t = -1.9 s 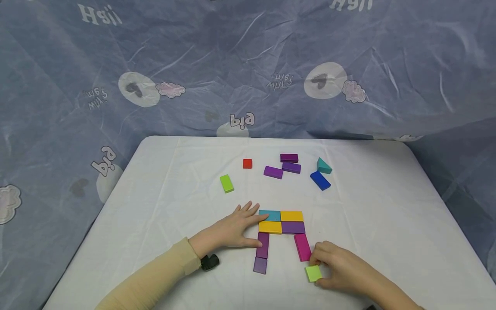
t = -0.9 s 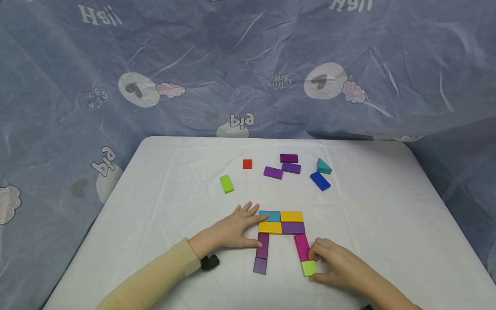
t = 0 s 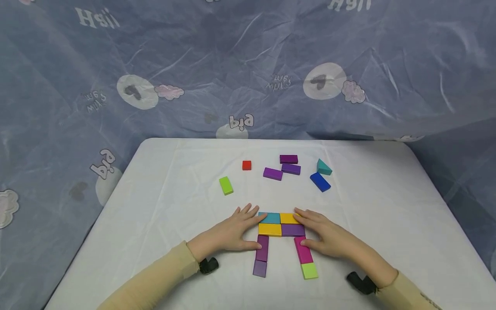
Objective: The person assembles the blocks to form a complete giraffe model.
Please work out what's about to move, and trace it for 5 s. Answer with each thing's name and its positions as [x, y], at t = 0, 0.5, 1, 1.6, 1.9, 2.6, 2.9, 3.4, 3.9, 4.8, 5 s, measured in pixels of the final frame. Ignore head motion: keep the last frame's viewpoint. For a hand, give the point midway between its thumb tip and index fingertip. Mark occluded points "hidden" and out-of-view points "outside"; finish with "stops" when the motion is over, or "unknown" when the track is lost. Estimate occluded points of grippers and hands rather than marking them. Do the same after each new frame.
blue rectangular block: [320, 182] [320, 182] [320, 182] [318, 181] [317, 182] [316, 188] [311, 209] [309, 216] stops
right hand: [302, 230] [302, 230] [301, 228] [323, 189] [321, 186] [318, 188] [313, 208] [313, 218] [311, 218] [302, 226] [302, 225]

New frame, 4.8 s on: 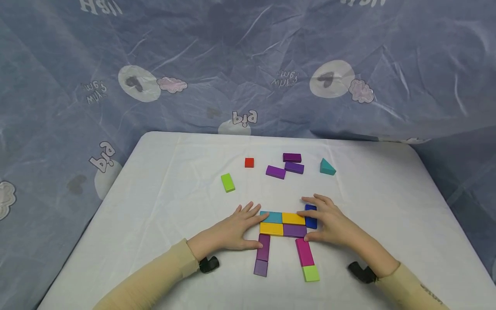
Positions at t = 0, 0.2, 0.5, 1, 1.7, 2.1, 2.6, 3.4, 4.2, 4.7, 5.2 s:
violet rectangular block: [294, 168] [294, 168] [294, 168] [294, 168] [294, 168] [294, 168] [294, 168] [296, 174] [305, 182] [313, 190] [311, 194]
right hand: [305, 227] [305, 226] [305, 225] [307, 220] [313, 217] [313, 215] [312, 176] [302, 175] [308, 181] [317, 190] [318, 192]

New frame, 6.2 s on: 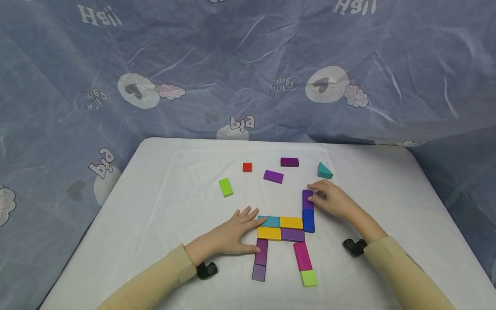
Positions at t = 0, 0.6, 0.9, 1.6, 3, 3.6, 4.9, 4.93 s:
bright purple rectangular block: [274, 177] [274, 177] [273, 176] [294, 172] [308, 181] stops
right hand: [314, 193] [289, 175] [280, 177] [302, 174] [314, 178] [314, 179] [297, 162] [297, 162]

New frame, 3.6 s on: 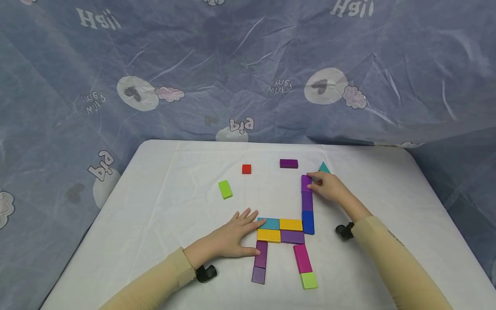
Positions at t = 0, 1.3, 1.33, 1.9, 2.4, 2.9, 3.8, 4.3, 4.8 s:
dark plum rectangular block: [289, 164] [288, 165] [288, 164] [302, 162] [306, 166] stops
right hand: [314, 180] [296, 163] [296, 164] [308, 162] [312, 162] [312, 164] [312, 165] [300, 157] [261, 161]

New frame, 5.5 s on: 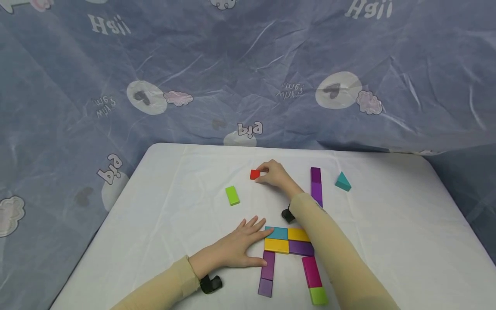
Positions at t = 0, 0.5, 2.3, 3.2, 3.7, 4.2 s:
small red square block: [255, 174] [285, 157] [315, 163] stops
right hand: [262, 175] [293, 158] [325, 162] [337, 153] [348, 171] [346, 183]

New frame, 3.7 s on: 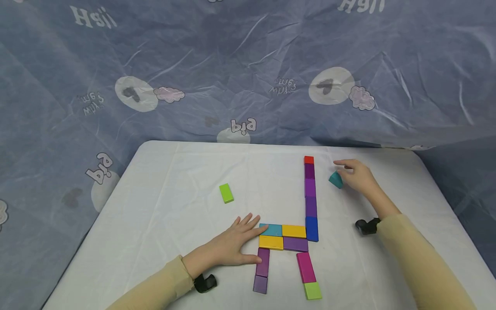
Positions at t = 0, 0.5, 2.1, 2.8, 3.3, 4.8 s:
teal triangular block: [336, 180] [336, 181] [324, 162] stops
right hand: [341, 167] [339, 179] [332, 159] [330, 158] [330, 157] [309, 240]

